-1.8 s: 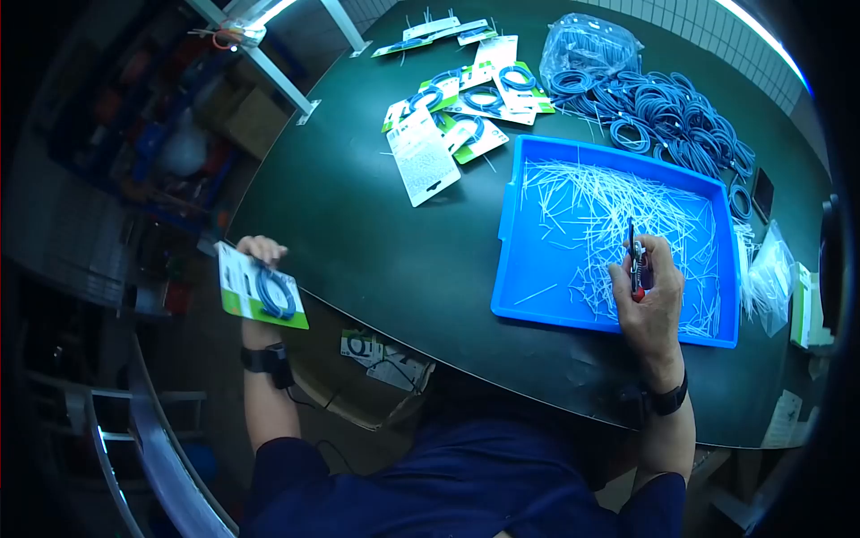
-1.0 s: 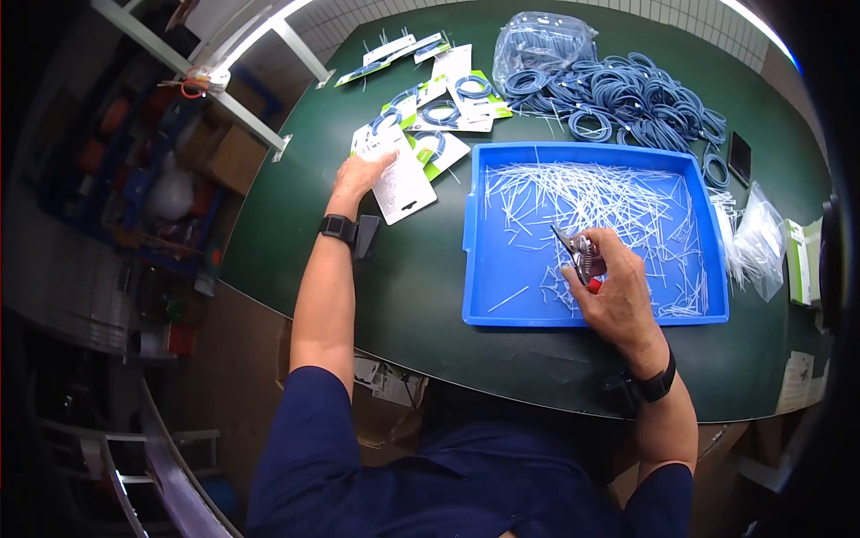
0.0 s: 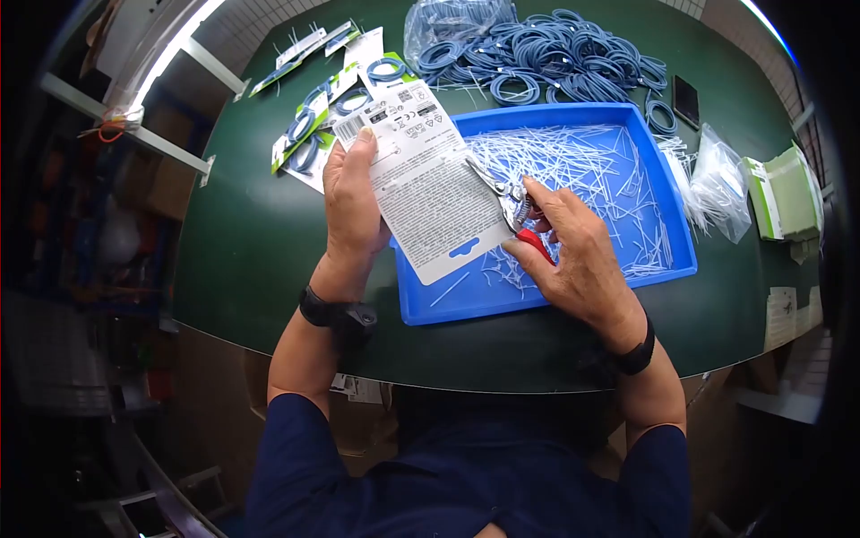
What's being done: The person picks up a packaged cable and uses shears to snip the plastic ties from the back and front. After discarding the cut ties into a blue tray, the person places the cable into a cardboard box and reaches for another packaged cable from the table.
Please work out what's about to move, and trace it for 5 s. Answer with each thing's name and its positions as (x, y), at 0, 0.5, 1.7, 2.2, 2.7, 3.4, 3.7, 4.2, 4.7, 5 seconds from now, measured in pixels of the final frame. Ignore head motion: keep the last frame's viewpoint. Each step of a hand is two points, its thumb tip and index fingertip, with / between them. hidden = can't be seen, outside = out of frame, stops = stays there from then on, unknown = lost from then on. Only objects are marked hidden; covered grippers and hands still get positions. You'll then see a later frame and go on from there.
red-handled shears: (513, 208) (503, 216) (516, 224) (511, 213) (508, 219) (484, 245) (477, 244) stops
packaged blue cable: (423, 182) (424, 198) (458, 212) (462, 234) (466, 242) (443, 218) (444, 219) (443, 219) (445, 217) (447, 211)
left hand: (368, 131)/(391, 115) (375, 147)/(398, 131) (412, 153)/(431, 142) (440, 169)/(462, 166) (447, 174)/(468, 171) (409, 154)/(434, 149) (408, 155)/(432, 148) (408, 157)/(431, 151) (410, 159)/(429, 147) (422, 159)/(435, 143)
right hand: (515, 248)/(527, 178) (512, 255)/(516, 189) (515, 257)/(530, 202) (515, 248)/(523, 190) (510, 253)/(520, 196) (492, 280)/(489, 216) (488, 281)/(484, 217) (487, 279)/(482, 215) (487, 283)/(484, 221) (490, 282)/(491, 219)

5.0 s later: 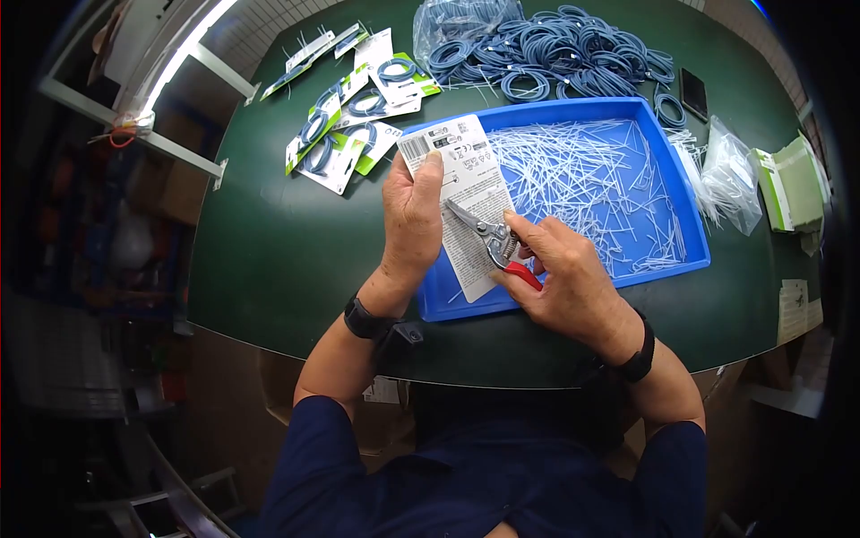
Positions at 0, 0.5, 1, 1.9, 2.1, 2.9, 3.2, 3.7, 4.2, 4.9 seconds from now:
red-handled shears: (494, 242) (581, 176) (474, 252) (484, 240) (478, 255) (493, 249) (500, 246) (502, 241) (548, 223) (583, 226)
packaged blue cable: (464, 206) (439, 141) (374, 214) (398, 225) (408, 226) (404, 220) (410, 220) (416, 223) (419, 223) (502, 260)
left hand: (437, 156)/(449, 140) (404, 132)/(419, 118) (387, 166)/(412, 178) (406, 176)/(430, 195) (390, 138)/(427, 199) (399, 142)/(424, 206) (404, 141)/(428, 208) (415, 141)/(430, 205) (392, 134)/(438, 193) (507, 166)/(530, 223)
right hand: (507, 277)/(507, 214) (551, 213)/(580, 138) (492, 293)/(478, 216) (501, 285)/(491, 204) (503, 294)/(483, 220) (517, 289)/(499, 217) (523, 287)/(506, 214) (530, 263)/(510, 205) (522, 260)/(532, 195) (521, 252)/(554, 201)

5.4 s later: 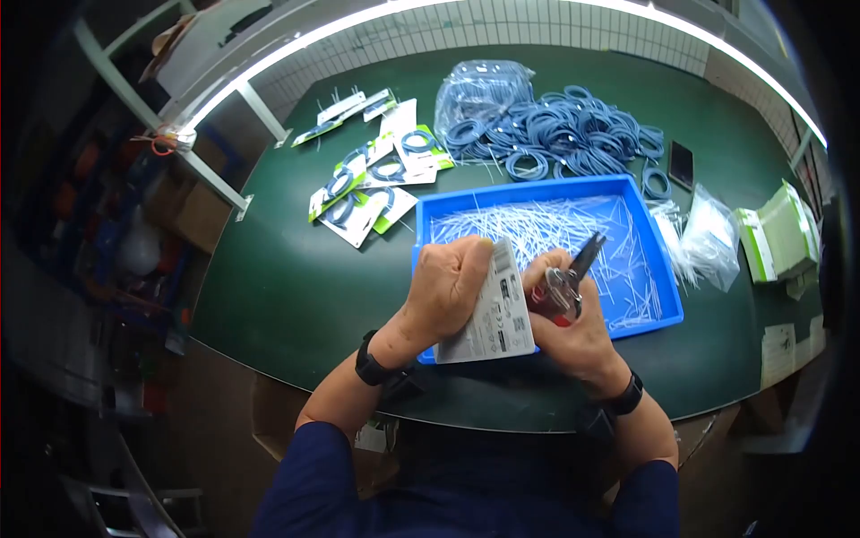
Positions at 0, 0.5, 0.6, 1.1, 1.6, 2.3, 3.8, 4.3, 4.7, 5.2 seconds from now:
red-handled shears: (564, 285) (598, 283) (580, 275) (556, 276) (540, 275) (556, 275) (522, 269) (514, 276) (514, 288) (507, 288)
packaged blue cable: (489, 307) (351, 260) (350, 268) (325, 293) (259, 372) hidden hidden hidden hidden hidden
packaged blue cable: (337, 184) (337, 184) (337, 184) (337, 184) (337, 184) (337, 185) (472, 281) (468, 295) (459, 291) (452, 276)
left hand: (486, 238)/(483, 273) (327, 189)/(358, 219) (344, 216)/(372, 246) (328, 236)/(344, 271) (224, 332)/(251, 355) (344, 200)/(325, 193) (452, 230)/(476, 238) (452, 241)/(476, 249) (441, 236)/(463, 243) (423, 226)/(446, 225)
right hand: (512, 314)/(529, 293) (527, 315)/(555, 286) (528, 299)/(552, 270) (508, 305)/(517, 275) (521, 289)/(525, 269) (535, 293)/(534, 254) (526, 301)/(531, 245) (525, 305)/(520, 254) (525, 314)/(520, 265) (518, 314)/(514, 264)

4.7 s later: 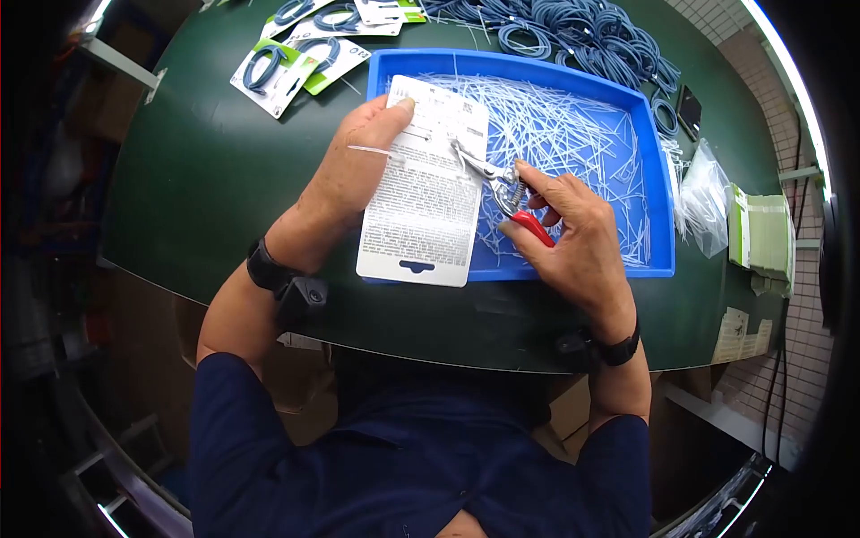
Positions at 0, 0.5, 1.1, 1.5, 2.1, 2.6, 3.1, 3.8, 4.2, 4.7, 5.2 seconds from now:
red-handled shears: (507, 191) (499, 189) (492, 194) (458, 203) (459, 210) (560, 167) (459, 204) (467, 211) (500, 221) (594, 215) (682, 192)
packaged blue cable: (426, 183) (419, 161) (420, 161) (425, 168) (422, 164) (416, 101) (314, 154) (349, 178) (347, 168) (426, 223) (372, 187)
left hand: (411, 100)/(442, 114) (386, 81)/(420, 85) (381, 85)/(413, 83) (386, 90)/(416, 85) (395, 97)/(424, 86) (392, 78)/(402, 58) (335, 93)/(363, 121) (407, 127)/(420, 167) (403, 80)/(406, 148) (533, 146)/(523, 208) (396, 77)/(410, 173)
right hand: (515, 228)/(521, 161) (508, 227)/(517, 159) (493, 236)/(504, 169) (469, 242)/(476, 172) (469, 248)/(482, 187) (536, 209)/(576, 132) (472, 259)/(480, 165) (480, 266)/(496, 176) (524, 271)/(530, 192) (529, 237)/(585, 177) (601, 204)/(626, 172)

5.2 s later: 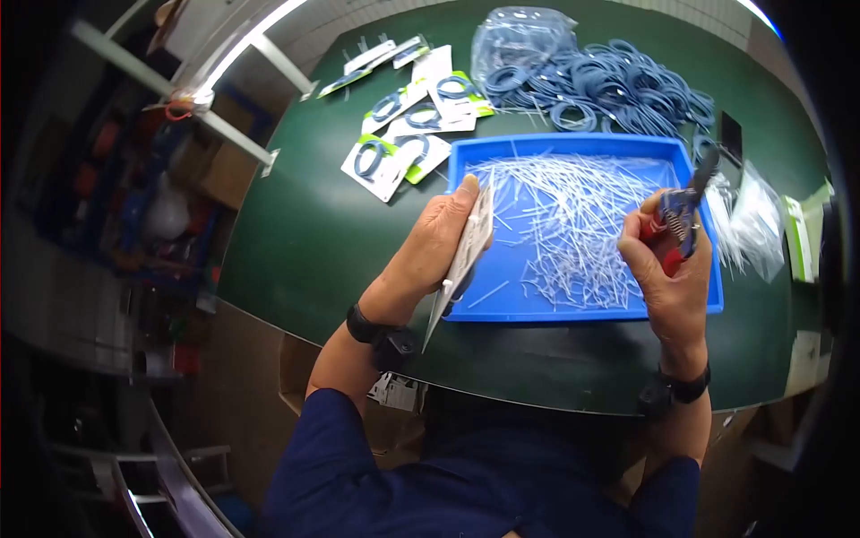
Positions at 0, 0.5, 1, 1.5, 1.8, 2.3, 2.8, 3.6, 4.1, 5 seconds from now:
red-handled shears: (679, 218) (604, 234) (597, 239) (588, 244) (600, 236) (576, 241) (564, 240) (550, 265) (544, 266) (532, 259)
packaged blue cable: (461, 256) (295, 342) (381, 386) (381, 386) (381, 386) (381, 386) (381, 386) hidden hidden hidden
packaged blue cable: (376, 164) (376, 164) (376, 164) (371, 168) (317, 163) (491, 190) (497, 201) (480, 208) (479, 206) (498, 215)
left hand: (463, 177)/(481, 242) (238, 292)/(266, 309) (385, 211)/(351, 165) (368, 182)/(354, 164) (296, 158)/(299, 157) (475, 164)/(489, 153) (485, 185)/(500, 169) (467, 180)/(482, 171) (467, 179)/(481, 169) (480, 184)/(501, 177)
right hand: (615, 246)/(630, 216) (591, 252)/(599, 227) (586, 259)/(597, 231) (579, 266)/(594, 234) (578, 263)/(587, 209) (575, 273)/(589, 210) (564, 273)/(580, 210) (562, 294)/(561, 239) (555, 301)/(553, 244) (538, 289)/(543, 231)

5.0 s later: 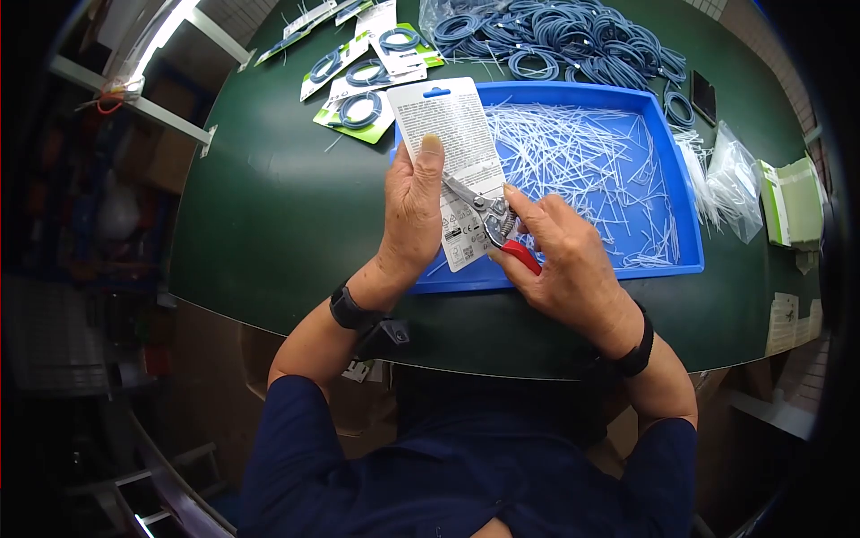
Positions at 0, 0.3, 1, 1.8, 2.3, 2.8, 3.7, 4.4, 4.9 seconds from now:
red-handled shears: (494, 219) (500, 220) (503, 221) (473, 264) (481, 263) (485, 261) (508, 269) (566, 217) (553, 212)
packaged blue cable: (453, 171) (453, 172) (338, 175) (340, 183) (348, 196) (343, 195) (388, 204) (219, 325) (320, 379)
left hand: (430, 136)/(454, 127) (435, 138)/(457, 127) (354, 119)/(385, 160) (381, 116)/(394, 187) (381, 121)/(409, 203) (376, 123)/(405, 201) (413, 152)/(445, 215) (168, 294)/(214, 311) (302, 203)/(287, 174)
right hand: (504, 252)/(507, 187) (510, 255)/(512, 193) (506, 263)/(512, 190) (499, 294)/(482, 230) (512, 283)/(492, 226) (518, 275)/(491, 225) (469, 279)/(486, 246) (538, 236)/(551, 212) (531, 239)/(545, 175)

